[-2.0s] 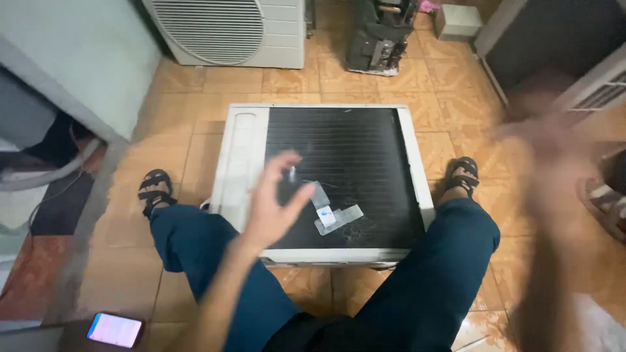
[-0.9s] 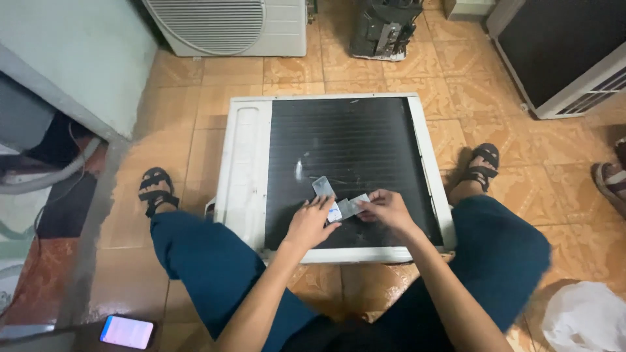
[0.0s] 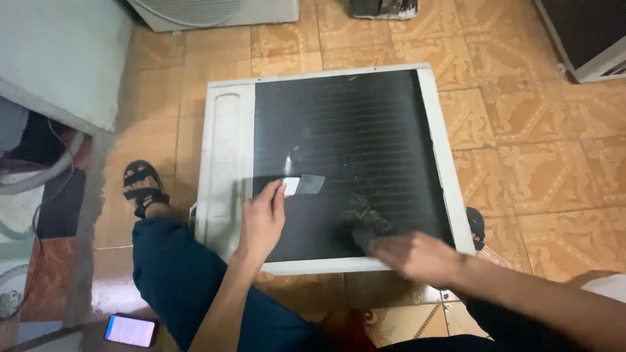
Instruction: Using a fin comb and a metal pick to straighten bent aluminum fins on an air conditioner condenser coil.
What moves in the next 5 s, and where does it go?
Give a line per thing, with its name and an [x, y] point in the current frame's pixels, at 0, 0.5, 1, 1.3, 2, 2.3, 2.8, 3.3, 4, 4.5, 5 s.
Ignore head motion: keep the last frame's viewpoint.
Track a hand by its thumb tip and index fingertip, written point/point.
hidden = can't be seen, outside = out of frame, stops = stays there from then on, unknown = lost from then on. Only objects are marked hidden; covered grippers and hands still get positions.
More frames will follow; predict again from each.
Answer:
metal fin tool with white end: [303, 185] [308, 192] [307, 195] [307, 194] [306, 199] [307, 198] [333, 212] [343, 222] [345, 226] [351, 224] [371, 160]
plain gray metal fin tool: [377, 242] [381, 210] [382, 201] [362, 229] [410, 214] [393, 222] [417, 228] [424, 234] [424, 235] [417, 231] [481, 156]
left hand: [282, 193]/[284, 184] [289, 193]/[288, 188] [286, 194]/[286, 189] [285, 194]/[285, 189] [285, 197]/[285, 190] [287, 197]/[287, 190] [313, 207]/[312, 200] [319, 214]/[319, 210] [326, 227]/[316, 221] [333, 223]/[322, 218] [351, 165]/[348, 164]
right hand: [393, 258]/[376, 253] [383, 211]/[386, 211] [383, 205]/[384, 192] [368, 231]/[365, 215] [412, 214]/[416, 196] [395, 221]/[395, 204] [403, 229]/[406, 210] [419, 232]/[422, 218] [417, 233]/[424, 236] [412, 229]/[419, 232] [472, 161]/[476, 160]

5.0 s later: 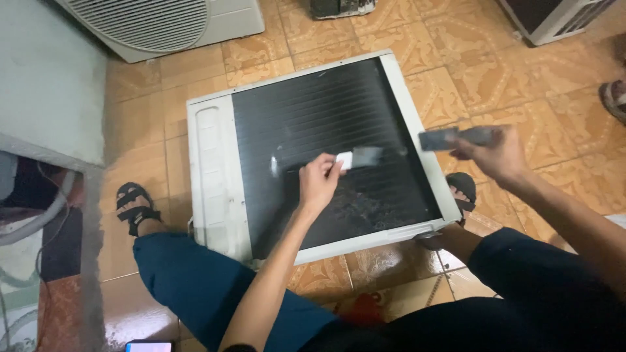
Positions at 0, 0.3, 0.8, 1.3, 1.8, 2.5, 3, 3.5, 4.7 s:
metal fin tool with white end: [358, 157] [359, 135] [312, 159] [271, 146] [279, 152] [285, 163] [236, 200] [276, 185] [273, 172]
plain gray metal fin tool: [455, 138] [419, 155] [450, 133] [427, 136] [422, 172] [383, 229] [380, 156] [361, 159] [356, 161]
left hand: [339, 165]/[337, 164] [335, 144]/[332, 142] [292, 166]/[287, 166] [248, 165]/[249, 168] [256, 168]/[256, 172] [257, 172]/[258, 172] [224, 178]/[216, 178] [245, 174]/[251, 171] [268, 170]/[272, 164]
right hand: [453, 144]/[458, 144] [430, 155]/[426, 155] [452, 127]/[448, 137] [435, 129]/[433, 134] [424, 172]/[429, 181] [381, 224]/[391, 227] [373, 164]/[389, 161] [354, 157]/[362, 157] [345, 163]/[348, 171]

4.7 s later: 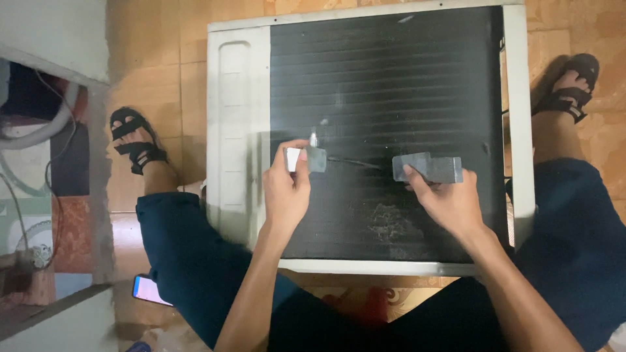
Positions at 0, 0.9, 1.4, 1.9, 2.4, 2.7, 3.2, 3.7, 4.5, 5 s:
plain gray metal fin tool: [427, 168] [424, 178] [401, 180] [400, 182] [389, 175] [360, 159] [358, 161] [354, 160] [364, 158] [384, 160]
left hand: [300, 156]/[306, 146] [295, 157]/[304, 146] [299, 155]/[305, 145] [301, 156]/[306, 146] [309, 157]/[311, 147] [308, 155]/[309, 164] [309, 155]/[311, 167] [312, 156]/[310, 167] [319, 148]/[319, 171] [306, 155]/[306, 177]
right hand: [410, 167]/[411, 177] [403, 174]/[406, 179] [381, 181]/[382, 186] [379, 182]/[379, 184] [364, 180]/[366, 175] [341, 166]/[344, 161] [344, 165]/[349, 157] [341, 162]/[343, 168] [340, 164]/[344, 163] [359, 164]/[368, 153]

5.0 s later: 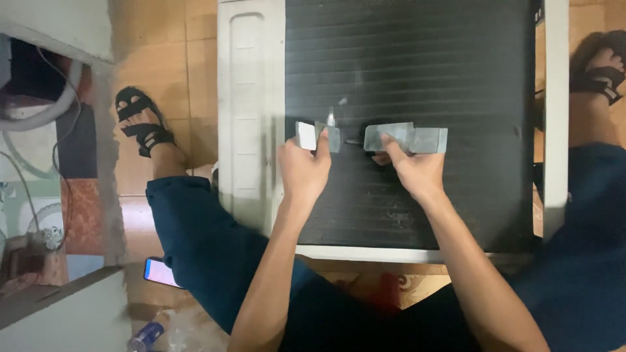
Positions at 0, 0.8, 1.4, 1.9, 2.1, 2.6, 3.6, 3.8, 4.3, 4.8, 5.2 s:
plain gray metal fin tool: [405, 138] [383, 139] [374, 139] [368, 139] [370, 138] [376, 140] [380, 142] [407, 135] [385, 143] [376, 144] [371, 142]
right hand: [378, 143]/[387, 130] [364, 145]/[367, 143] [364, 138]/[368, 155] [355, 136]/[366, 161] [357, 135]/[368, 157] [355, 144]/[359, 151] [358, 144]/[357, 149] [378, 135]/[381, 133] [368, 148]/[370, 147] [367, 146]/[372, 161] [361, 140]/[366, 160]

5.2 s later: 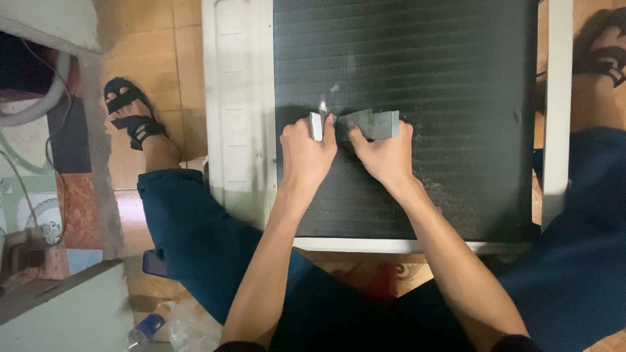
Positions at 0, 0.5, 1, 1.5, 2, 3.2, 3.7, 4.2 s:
right hand: [357, 123]/[363, 144] [347, 124]/[359, 144] [357, 123]/[364, 145] [353, 122]/[362, 144] [351, 121]/[361, 144] [349, 128]/[352, 127] [351, 129]/[352, 129] [351, 130]/[353, 124]

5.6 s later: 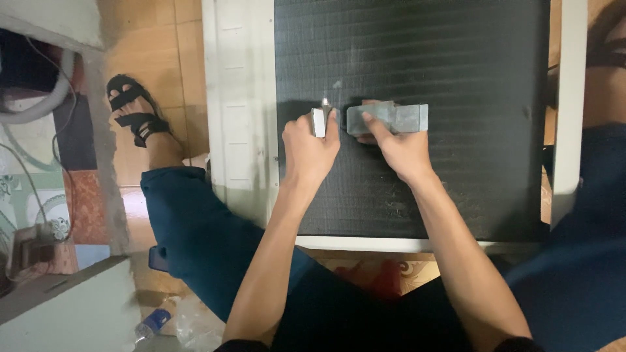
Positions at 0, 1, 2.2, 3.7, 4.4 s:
metal fin tool with white end: [324, 122] [304, 122] [314, 125] [321, 119] [324, 116]
plain gray metal fin tool: [387, 118] [416, 86] [416, 94] [379, 116] [378, 118]
left hand: [328, 111]/[327, 138] [339, 134]/[309, 113] [327, 115]/[328, 114] [329, 112]/[323, 122] [329, 110]/[322, 119]
right hand: [358, 117]/[360, 107] [413, 92]/[406, 59] [409, 86]/[406, 78] [365, 104]/[367, 127] [355, 111]/[368, 134]

